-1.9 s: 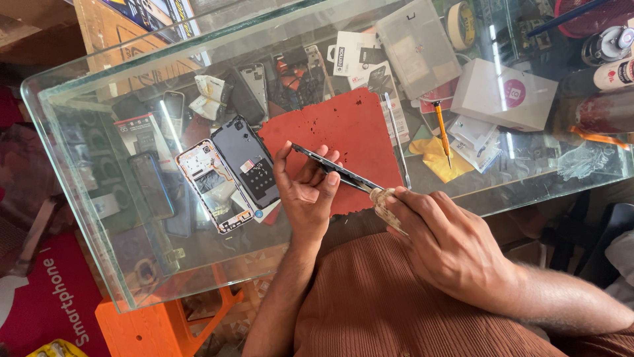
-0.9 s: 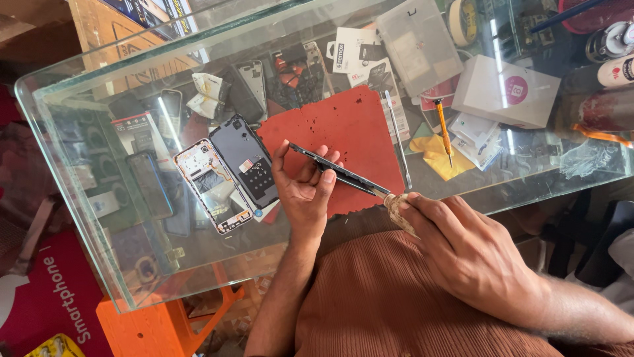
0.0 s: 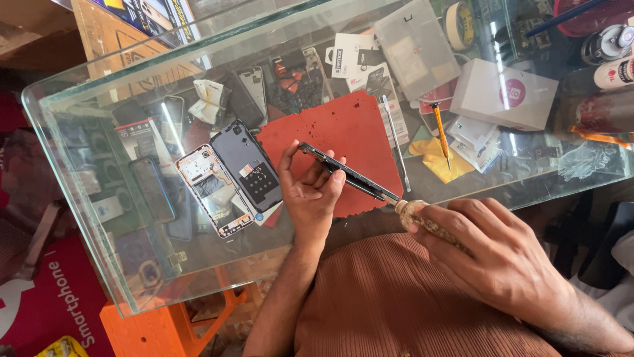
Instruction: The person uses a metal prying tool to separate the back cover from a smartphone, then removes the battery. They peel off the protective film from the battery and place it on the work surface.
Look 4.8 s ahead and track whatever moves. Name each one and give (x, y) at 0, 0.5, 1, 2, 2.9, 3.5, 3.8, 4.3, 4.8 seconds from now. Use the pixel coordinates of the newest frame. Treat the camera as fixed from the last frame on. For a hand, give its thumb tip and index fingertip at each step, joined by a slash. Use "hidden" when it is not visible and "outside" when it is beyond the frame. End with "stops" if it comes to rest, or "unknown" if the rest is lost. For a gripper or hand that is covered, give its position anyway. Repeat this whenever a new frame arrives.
tape-wrapped squeeze bottle with nozzle: (428, 222) (469, 157) (514, 61) (503, 69) stops
flat silver phone battery: (347, 182) (350, 183) (356, 192) (346, 183) (344, 185) (347, 184) (347, 184) (340, 183) (341, 181)
left hand: (338, 175)/(300, 144) (333, 172)/(290, 138) (344, 184)/(326, 145) (353, 187)/(345, 155) (353, 178)/(349, 158) (352, 172)/(348, 158) stops
right hand: (432, 252)/(419, 225) (465, 171)/(499, 154) (490, 73)/(540, 45) (363, 200)/(362, 173) (365, 195)/(363, 173) stops

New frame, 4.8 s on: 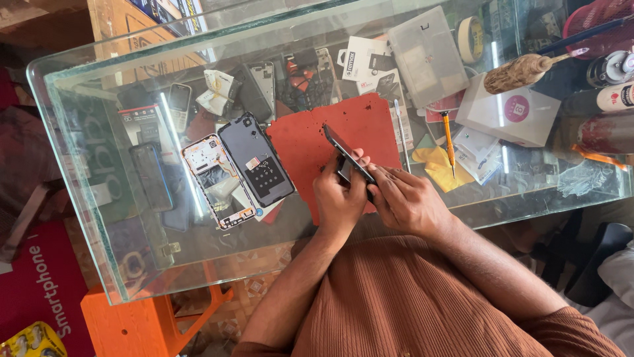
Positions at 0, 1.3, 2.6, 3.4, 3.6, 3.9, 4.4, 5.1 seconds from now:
opened smartphone body with orange circuit area: (353, 162) (356, 159) (353, 161) (359, 148) (355, 143) (386, 130) (426, 117) (356, 124)
flat silver phone battery: (349, 174) (356, 172) (351, 176) (351, 180) (347, 177) (339, 176) (321, 168) (313, 179)
left hand: (359, 162)/(360, 154) (358, 171)/(351, 144) (355, 162)/(350, 145) (349, 166)/(352, 149) (344, 163)/(341, 142) (339, 158)/(340, 146) (315, 151)/(317, 138) (307, 161)/(308, 151)
right hand: (373, 185)/(373, 168) (379, 180)/(376, 163) (375, 179)/(374, 166) (382, 166)/(381, 156) (383, 166)/(379, 157) (415, 133)/(403, 144) (461, 127)/(443, 135) (378, 130)/(379, 117)

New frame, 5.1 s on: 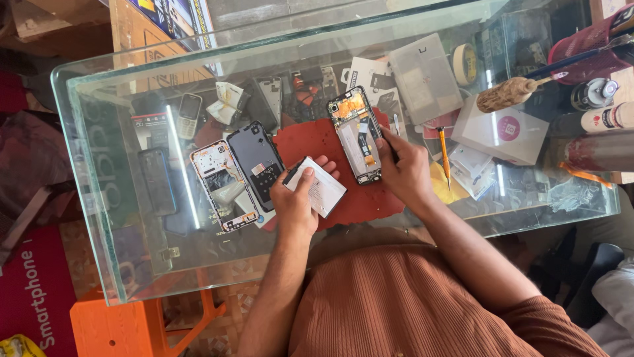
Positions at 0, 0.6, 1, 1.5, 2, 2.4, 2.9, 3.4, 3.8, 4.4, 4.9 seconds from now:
opened smartphone body with orange circuit area: (359, 136) (360, 135) (360, 135) (360, 135) (360, 135) (360, 135) (360, 135) (359, 139) (372, 122) stops
flat silver phone battery: (315, 186) (348, 193) (362, 189) (370, 192) (363, 191) (354, 187) (313, 179) (310, 167) (332, 174) (330, 178) (327, 181)
left hand: (310, 169)/(311, 160) (346, 180)/(353, 163) (361, 189)/(357, 183) (367, 191)/(365, 183) (364, 184)/(357, 188) (349, 176)/(345, 189) (305, 173)/(305, 171) (313, 172)/(305, 160) (352, 183)/(345, 163) (343, 205)/(320, 173) (339, 203)/(321, 174)
right hand: (379, 142)/(380, 131) (360, 201)/(361, 182) (382, 188)/(377, 175) (379, 186)/(378, 178) (371, 201)/(369, 192) (365, 198)/(375, 192) (442, 143)/(449, 140) (350, 182)/(389, 132) (387, 155)/(402, 104) (349, 221)/(342, 178) (353, 230)/(342, 176)

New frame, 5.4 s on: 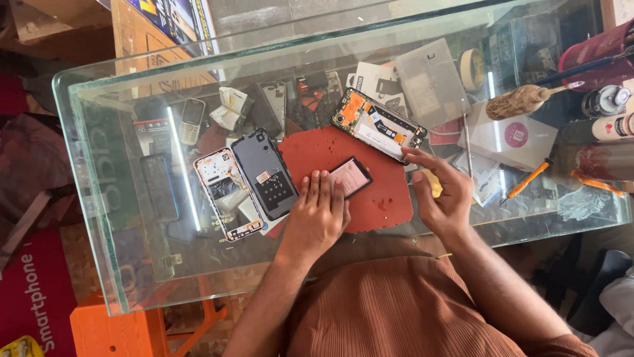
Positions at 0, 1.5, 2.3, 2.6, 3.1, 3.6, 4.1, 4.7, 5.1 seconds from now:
opened smartphone body with orange circuit area: (379, 126) (379, 126) (379, 126) (379, 126) (373, 135) (275, 206) (243, 222) stops
flat silver phone battery: (343, 181) (369, 237) (373, 196) (363, 193) (280, 197) (198, 249) (278, 236) (367, 208) (368, 208)
left hand: (343, 201)/(333, 181) (370, 231)/(369, 224) (368, 216)/(367, 223) (360, 215)/(353, 230) (280, 218)/(293, 223) (200, 275)/(223, 264) (271, 264)/(287, 252) (357, 224)/(347, 234) (359, 198)/(358, 203)
right hand: (418, 169)/(410, 155) (386, 223)/(386, 222) (384, 204)/(376, 197) (369, 199)/(370, 198) (376, 166)/(389, 117) (292, 226)/(275, 188) (271, 243)/(246, 209) (381, 207)/(374, 201) (384, 201)/(382, 201)

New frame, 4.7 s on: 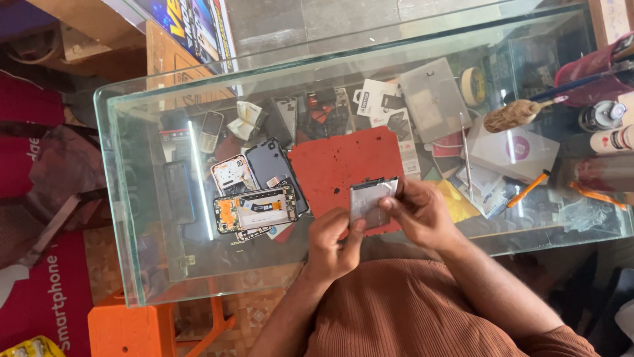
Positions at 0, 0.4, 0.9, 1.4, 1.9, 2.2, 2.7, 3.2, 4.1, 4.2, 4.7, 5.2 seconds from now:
flat silver phone battery: (372, 203) (373, 204) (362, 203) (361, 192) (374, 206) (376, 203) (356, 184) (366, 188) (370, 179) (369, 179) (364, 181) (371, 188)
left hand: (362, 218)/(353, 228) (364, 194)/(364, 199) (350, 191)/(353, 202) (361, 192)/(350, 209) (377, 209)/(368, 213) (375, 206)/(357, 218) (352, 196)/(373, 186) (361, 201)/(346, 186) (363, 217)/(358, 203) (367, 213)/(357, 199) (373, 200)/(362, 192) (377, 210)/(355, 188)
right hand: (385, 203)/(379, 198) (389, 198)/(387, 198) (376, 207)/(373, 210) (370, 208)/(378, 222) (386, 191)/(389, 200) (384, 189)/(391, 200) (367, 211)/(368, 195) (379, 180)/(390, 179) (355, 197)/(370, 192) (356, 192)/(369, 189) (456, 159)/(441, 180) (420, 178)/(419, 189)

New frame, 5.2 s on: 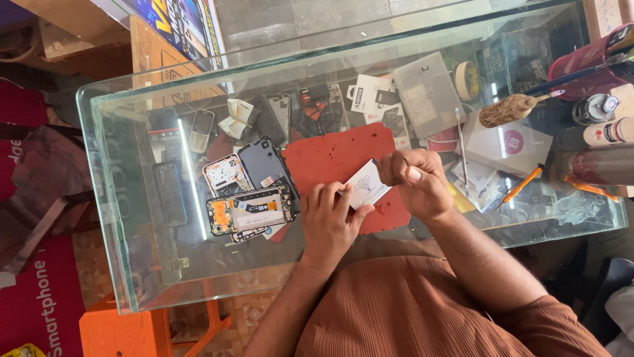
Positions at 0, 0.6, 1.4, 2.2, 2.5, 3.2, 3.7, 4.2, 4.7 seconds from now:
flat silver phone battery: (365, 186) (358, 190) (360, 180) (357, 182) (363, 190) (373, 212) (378, 223) (380, 195) (362, 213)
left hand: (371, 208)/(349, 187) (359, 213)/(338, 185) (348, 207)/(324, 181) (353, 201)/(327, 175) (352, 205)/(328, 189) (358, 201)/(360, 208) (361, 207)/(359, 223) (362, 215)/(365, 223) (355, 206)/(362, 208)
right hand: (413, 175)/(413, 186) (359, 169)/(354, 177) (338, 173)/(326, 127) (377, 153)/(353, 110) (404, 151)/(398, 178) (383, 215)/(371, 208) (388, 217)/(384, 215) (381, 223)/(378, 227) (374, 234)/(373, 237)

